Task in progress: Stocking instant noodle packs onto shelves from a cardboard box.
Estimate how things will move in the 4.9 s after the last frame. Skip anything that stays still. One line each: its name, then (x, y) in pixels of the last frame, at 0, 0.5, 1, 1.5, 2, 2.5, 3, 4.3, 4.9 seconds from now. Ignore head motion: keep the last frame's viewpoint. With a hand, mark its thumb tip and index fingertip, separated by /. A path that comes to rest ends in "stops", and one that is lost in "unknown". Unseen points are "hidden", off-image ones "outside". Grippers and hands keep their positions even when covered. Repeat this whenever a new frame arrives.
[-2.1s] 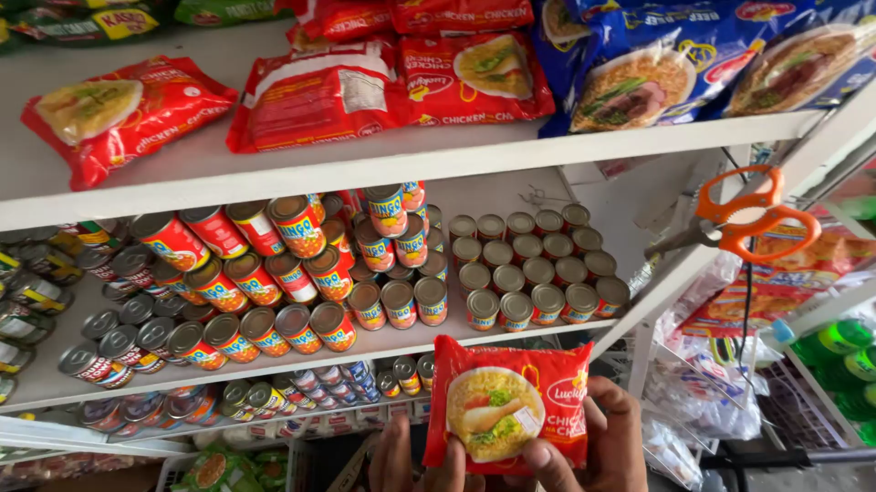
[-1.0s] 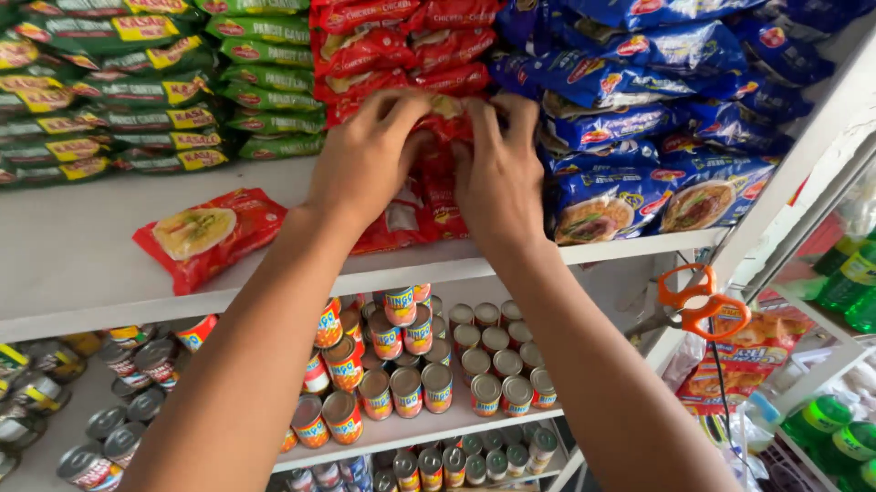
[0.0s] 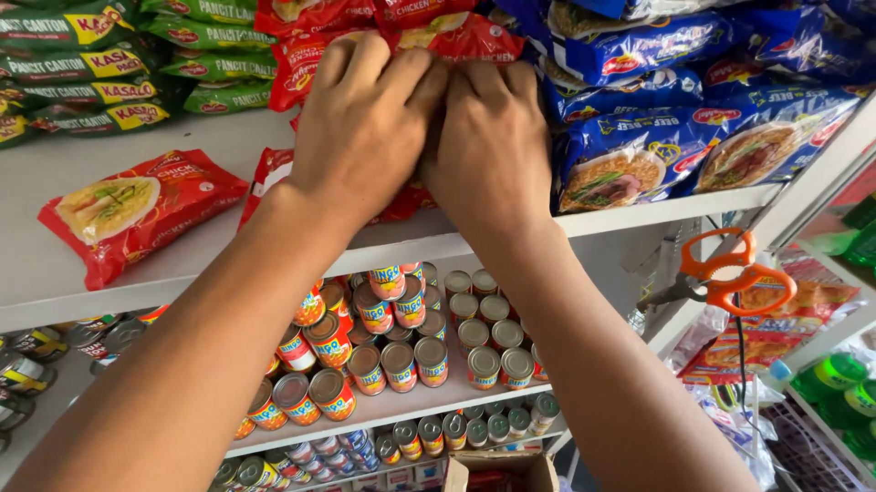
red chicken noodle pack: (458, 38) (432, 40) (407, 49) (407, 49) (407, 49) hidden hidden hidden hidden
left hand: (421, 104)/(429, 72) (418, 102)/(429, 52) (410, 78)/(423, 11) (353, 73)/outside (351, 93)/(357, 1) (442, 288)/(445, 244) outside outside outside
right hand: (445, 135)/(454, 90) (447, 136)/(445, 77) (429, 103)/(436, 17) (420, 103)/outside (424, 139)/(401, 47) (467, 274)/(480, 209) outside outside (494, 486)/(484, 460)

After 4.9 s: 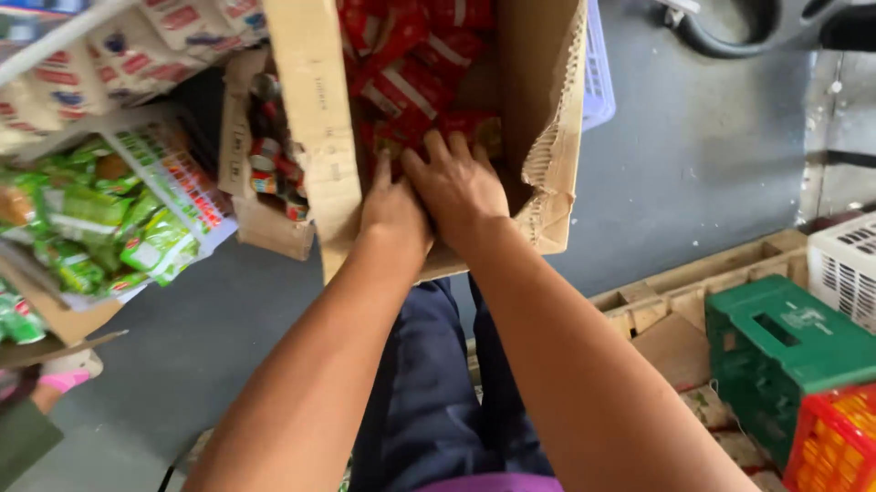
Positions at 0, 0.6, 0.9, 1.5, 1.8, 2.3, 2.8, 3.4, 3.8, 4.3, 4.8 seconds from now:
red chicken noodle pack: (472, 133) (472, 133) (472, 133) (452, 109) (457, 125) (438, 148) (122, 242) hidden hidden hidden hidden
left hand: (419, 239)/(420, 216) (438, 131)/(433, 120) (435, 147)/(430, 146) (434, 137)/(425, 145) (444, 163)/(434, 172) (451, 188)/(449, 184) (399, 208)/(387, 193) (242, 479)/(205, 339) outside/(260, 465) outside outside
right hand: (433, 196)/(412, 157) (426, 131)/(432, 127) (426, 133)/(429, 141) (442, 130)/(468, 142) (450, 161)/(469, 165) (466, 182)/(482, 178) (438, 209)/(433, 156) (451, 437)/(445, 364) (503, 437)/(470, 421) outside/(564, 474) outside

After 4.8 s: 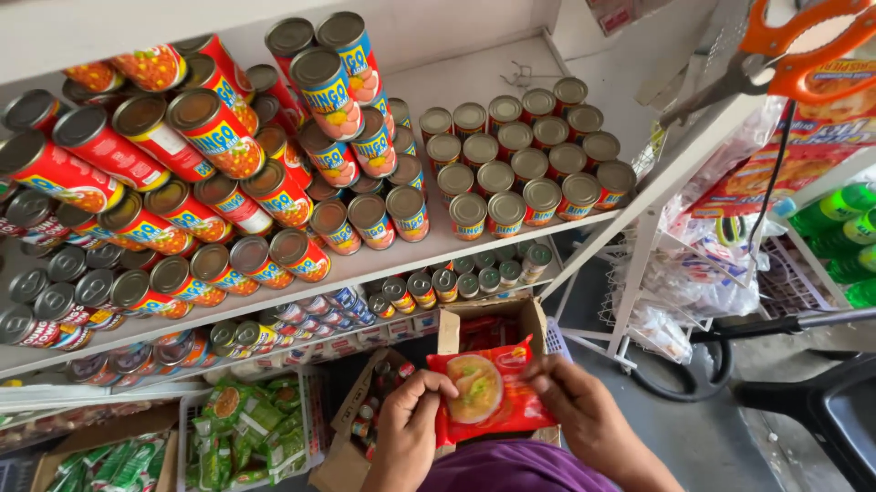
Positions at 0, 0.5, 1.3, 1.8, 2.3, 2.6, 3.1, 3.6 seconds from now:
red chicken noodle pack: (490, 391) (481, 385) (458, 379) hidden hidden hidden hidden hidden
left hand: (435, 387)/(449, 393) (469, 425)/(447, 369) (433, 423)/(398, 373) unknown
right hand: (540, 384)/(532, 380) (514, 414)/(519, 364) (516, 439)/(544, 364) unknown

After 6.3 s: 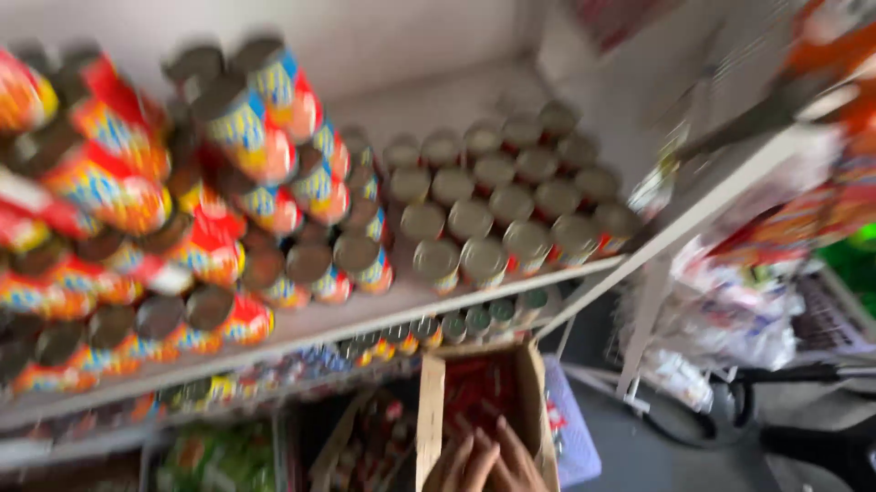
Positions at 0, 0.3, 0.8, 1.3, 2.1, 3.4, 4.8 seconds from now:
red chicken noodle pack: hidden hidden (513, 417) (509, 385) hidden hidden hidden
left hand: (491, 467)/(492, 441) (482, 439)/(483, 407) (490, 448)/(473, 426) (504, 437)/(502, 425) (495, 444)/(487, 423) unknown
right hand: (479, 453)/(477, 417) (489, 448)/(478, 399) (508, 444)/(514, 424) (508, 392)/(512, 379) (504, 419)/(509, 422) unknown

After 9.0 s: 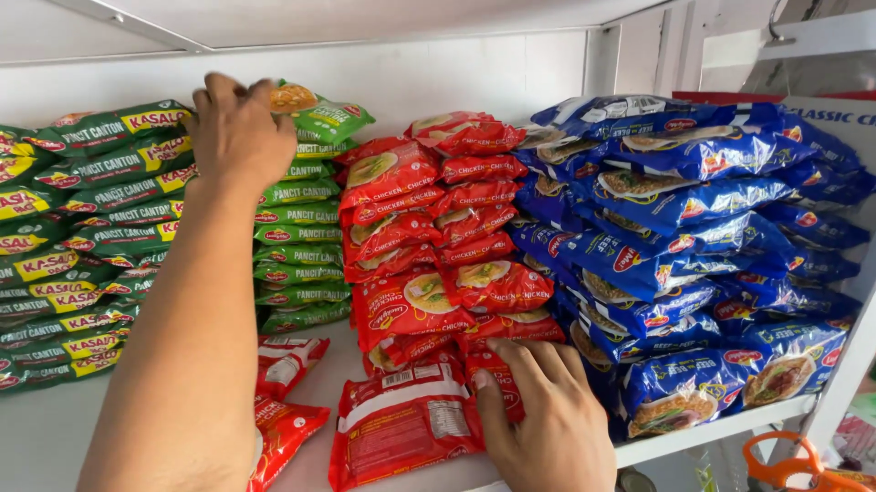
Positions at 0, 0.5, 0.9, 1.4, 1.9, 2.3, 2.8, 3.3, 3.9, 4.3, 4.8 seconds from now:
red chicken noodle pack: (287, 364) (287, 364) (287, 364) (287, 364) (287, 364) (287, 364) (287, 364) (288, 367) (435, 114) (450, 111) (470, 125)
light green pancit canton pack: (312, 109) (318, 108) (307, 96) (311, 111) (315, 117) (312, 120) (292, 100) stops
left hand: (278, 133)/(264, 105) (317, 128)/(309, 98) (300, 100)/(288, 97) (302, 126)/(294, 98) (302, 120)/(304, 108) (320, 140)/(286, 96) (315, 323)/(298, 277) (281, 373)/(260, 331) (397, 119)/(383, 87) (399, 106)/(410, 78) (408, 141)/(427, 115)
right hand: (486, 378)/(499, 336) (488, 380)/(499, 344) (488, 384)/(494, 350) (485, 382)/(494, 350) (489, 378)/(491, 351) (488, 376)/(494, 351) (501, 377)/(507, 350) (513, 384)/(521, 361) (523, 387)/(532, 362) (522, 391)/(534, 367) (537, 387)/(547, 364)

